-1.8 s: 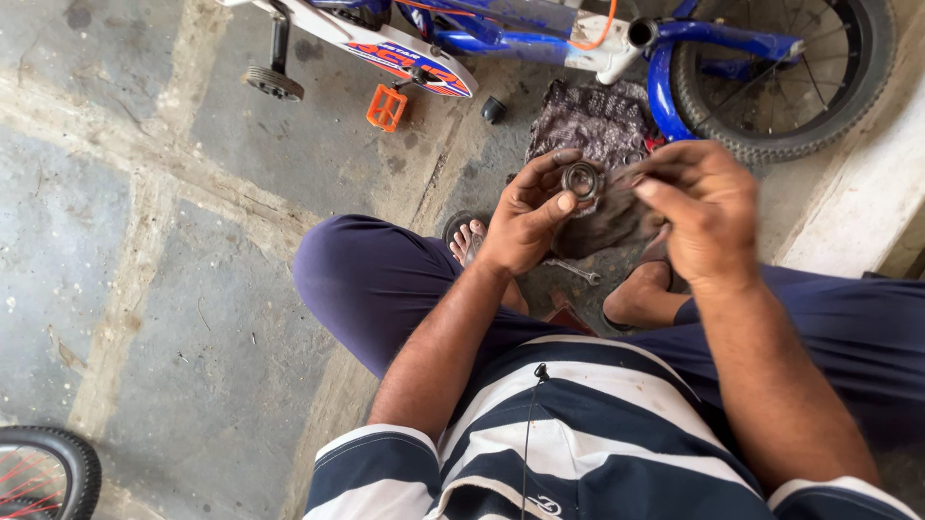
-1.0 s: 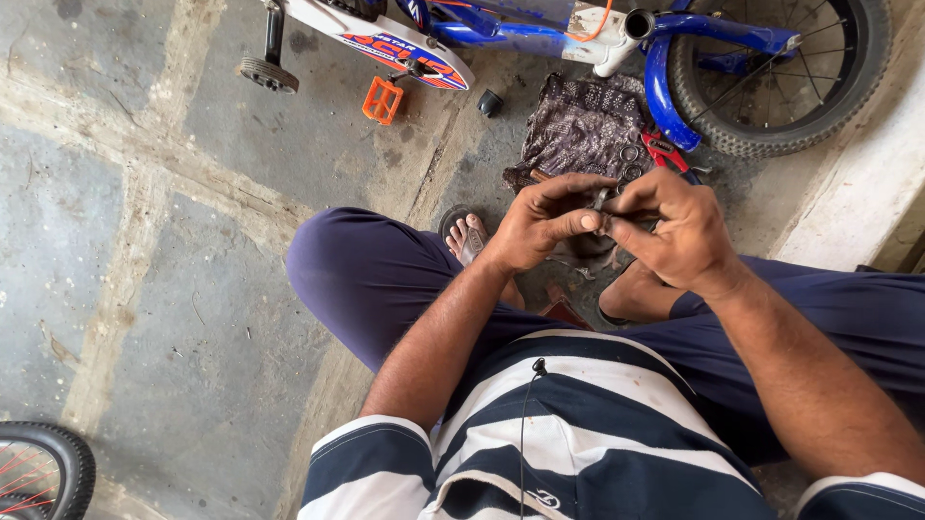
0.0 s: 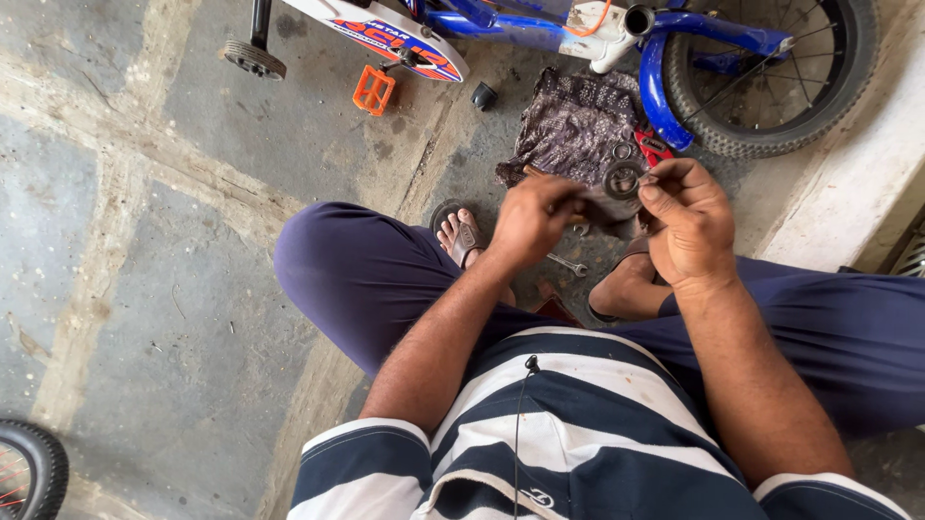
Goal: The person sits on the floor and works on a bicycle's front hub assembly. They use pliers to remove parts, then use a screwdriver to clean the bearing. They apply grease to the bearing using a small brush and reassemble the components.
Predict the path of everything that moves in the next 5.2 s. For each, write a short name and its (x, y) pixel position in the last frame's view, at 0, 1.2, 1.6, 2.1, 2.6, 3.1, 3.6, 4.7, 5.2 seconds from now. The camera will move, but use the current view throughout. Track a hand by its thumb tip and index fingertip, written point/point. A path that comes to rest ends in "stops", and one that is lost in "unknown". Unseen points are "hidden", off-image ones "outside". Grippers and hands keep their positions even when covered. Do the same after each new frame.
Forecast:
round metal bearing cup: (623, 179) (626, 170) (672, 146) (595, 174) (578, 187) (604, 179) (588, 192) (593, 202) (587, 196)
small dirty brown rag: (604, 209) (583, 197) (618, 183) (583, 171) (593, 194) (593, 206) (624, 194) (602, 234) (597, 236)
left hand: (585, 206)/(583, 176) (594, 216)/(578, 147) (581, 202)/(568, 196) (572, 187)/(578, 186) (563, 177)/(567, 153) (570, 185)/(573, 143) (590, 217)/(594, 172) (592, 229)/(605, 183) (587, 222)/(592, 173)
right hand: (647, 185)/(656, 169) (647, 174)/(641, 154) (694, 157)/(697, 138) (611, 188)/(605, 169) (586, 205)/(588, 179) (626, 190)/(624, 166) (638, 195)/(640, 184) (643, 192)/(629, 176) (618, 219)/(606, 204)

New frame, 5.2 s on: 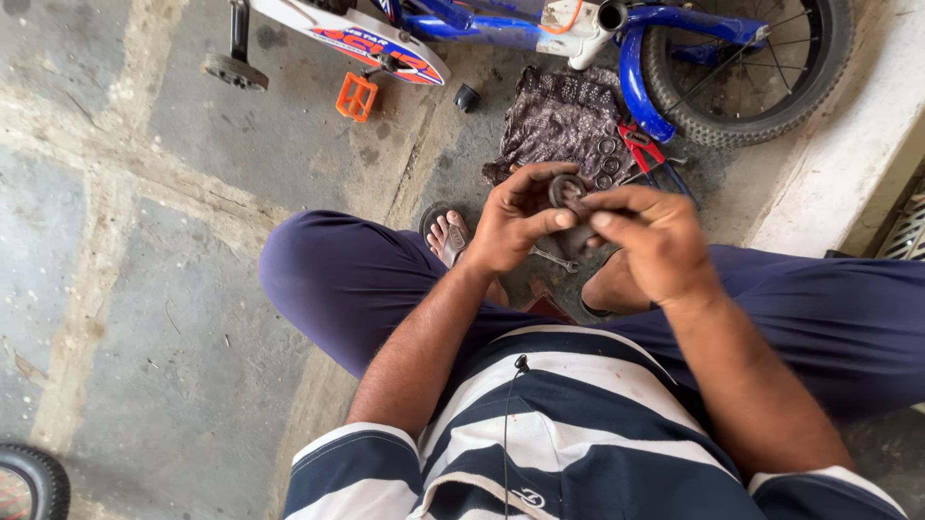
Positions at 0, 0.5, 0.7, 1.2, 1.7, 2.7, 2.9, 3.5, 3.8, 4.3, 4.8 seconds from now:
round metal bearing cup: (568, 192) (564, 198) (572, 211) (588, 199) (569, 188) (560, 182) (549, 176) (524, 164) (522, 163) (503, 159) (493, 144)
small dirty brown rag: (581, 231) (602, 159) (591, 202) (591, 143) (584, 155) (537, 272) (526, 262) stops
screwdriver with orange handle: (531, 182) (531, 182) (531, 182) (531, 182) (531, 182) (531, 182) (531, 182) (531, 182) (531, 182) (743, 141) (762, 234)
left hand: (570, 218)/(572, 169) (542, 189)/(584, 181) (561, 202)/(588, 194) (584, 223)/(594, 169) (566, 197)/(586, 174) (573, 207)/(560, 153) (564, 201)/(550, 152) (542, 176)/(524, 138) (539, 177)/(524, 139) (523, 172)/(511, 138) (498, 157)/(492, 124)
right hand: (600, 214)/(587, 199) (602, 219)/(601, 206) (581, 222)/(588, 198) (614, 191)/(631, 183) (591, 206)/(584, 199) (543, 257)/(538, 249) (552, 266)/(547, 256) (588, 238)/(586, 222) (581, 229)/(583, 227) (572, 210)/(573, 217) (560, 212)/(563, 216)

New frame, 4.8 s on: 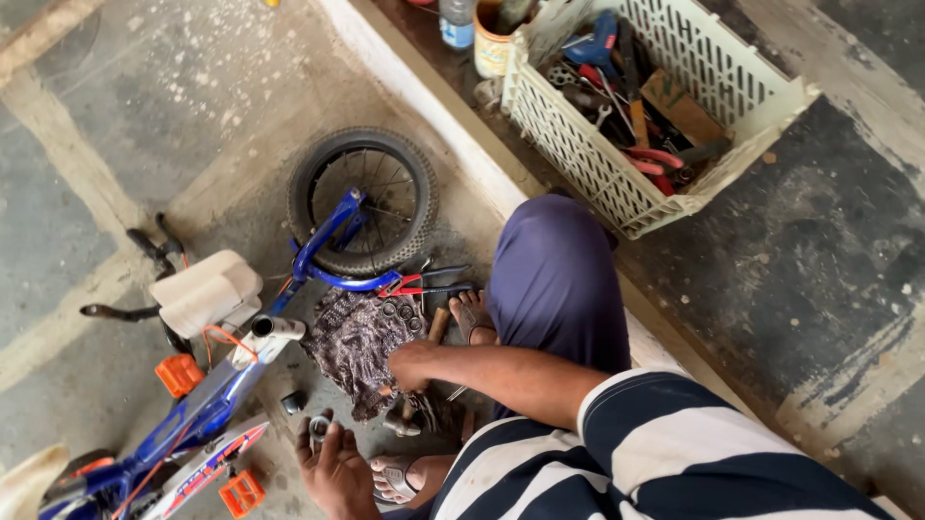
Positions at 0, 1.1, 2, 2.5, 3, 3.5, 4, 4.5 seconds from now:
round metal bearing cup: (319, 428) (348, 414) (325, 424) (339, 417) (353, 417) (335, 422) (350, 427) (349, 428)
screwdriver with orange handle: (397, 387) (262, 394) outside outside (236, 510) outside outside outside
left hand: (331, 429)/(305, 419) (338, 438)/(331, 404) (341, 441)/(310, 413) (346, 441)/(326, 401) (346, 442)/(342, 391) (331, 449)/(326, 394) (344, 451)/(345, 396) (345, 452)/(344, 397)
right hand: (411, 384)/(417, 382) (349, 404)/(351, 393) (335, 413)/(332, 403) (329, 419)/(324, 411) (326, 429)/(320, 423) (337, 429)/(326, 424) (343, 442)/(327, 439) (340, 445)/(326, 442)

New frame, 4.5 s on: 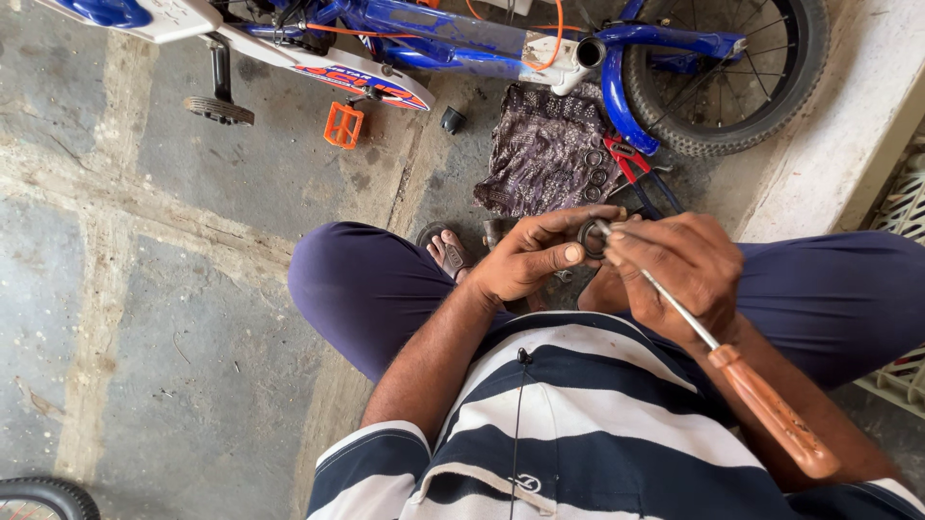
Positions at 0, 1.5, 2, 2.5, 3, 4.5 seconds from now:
screwdriver with orange handle: (717, 350) (771, 308) (766, 298) (772, 260) (770, 289) (773, 273)

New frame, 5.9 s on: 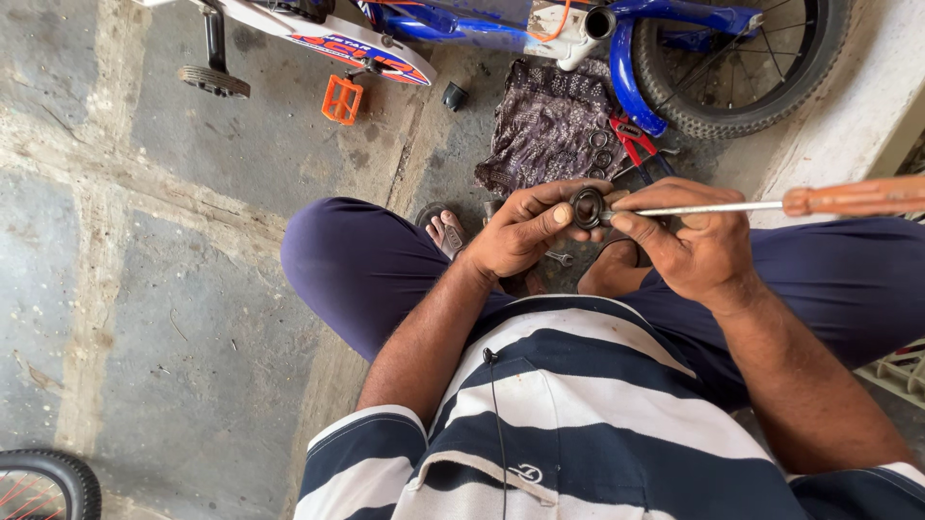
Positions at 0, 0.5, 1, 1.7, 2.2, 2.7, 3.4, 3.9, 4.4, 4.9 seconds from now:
round metal bearing cup: (587, 208) (585, 204) (589, 215) (587, 201) (585, 200) (503, 137) (474, 124) (501, 133) (539, 157) (541, 156)
small dirty brown rag: hidden hidden hidden hidden hidden (516, 254) (516, 254) (532, 241) (549, 155) (549, 161)
screwdriver with orange handle: (783, 205) (781, 221) (783, 234) (779, 252) (758, 270) (656, 157) (474, 240) stops
left hand: (569, 207)/(604, 183) (568, 210)/(600, 181) (567, 214)/(602, 188) (570, 218)/(590, 172) (575, 220)/(587, 176) (506, 156)/(493, 120) (458, 129)/(471, 108) (514, 147)/(505, 119) (540, 177)/(548, 151) (548, 168)/(545, 141)
right hand: (617, 213)/(622, 204) (616, 211)/(621, 203) (615, 210)/(624, 196) (602, 218)/(610, 212) (597, 203)/(605, 202) (571, 184)/(581, 188) (539, 237)/(533, 230) (555, 249)/(546, 235) (563, 166)/(557, 155) (549, 143)/(550, 134)

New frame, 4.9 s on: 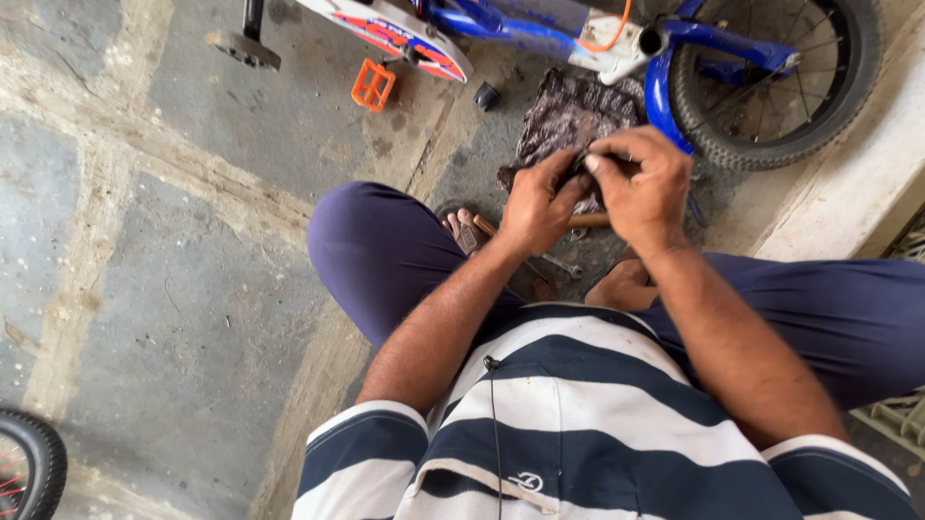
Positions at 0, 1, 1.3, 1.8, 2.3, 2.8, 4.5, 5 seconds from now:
round metal bearing cup: (580, 165) (585, 158) (580, 172) (578, 184) (585, 175) (585, 172) hidden hidden
small dirty brown rag: (590, 170) (603, 180) (589, 184) (586, 190) (608, 179) (586, 200) hidden hidden
left hand: (586, 178)/(585, 151) (583, 164)/(583, 152) (583, 176)/(583, 157) (580, 187)/(586, 168) (582, 188)/(585, 167) (581, 178)/(584, 163) (610, 152)/(606, 143) (598, 113)/(593, 101)
right hand: (592, 153)/(595, 144) (623, 161)/(623, 142) (601, 161)/(592, 153) (595, 178)/(594, 168) (601, 168)/(602, 159) (604, 177)/(603, 169) unknown

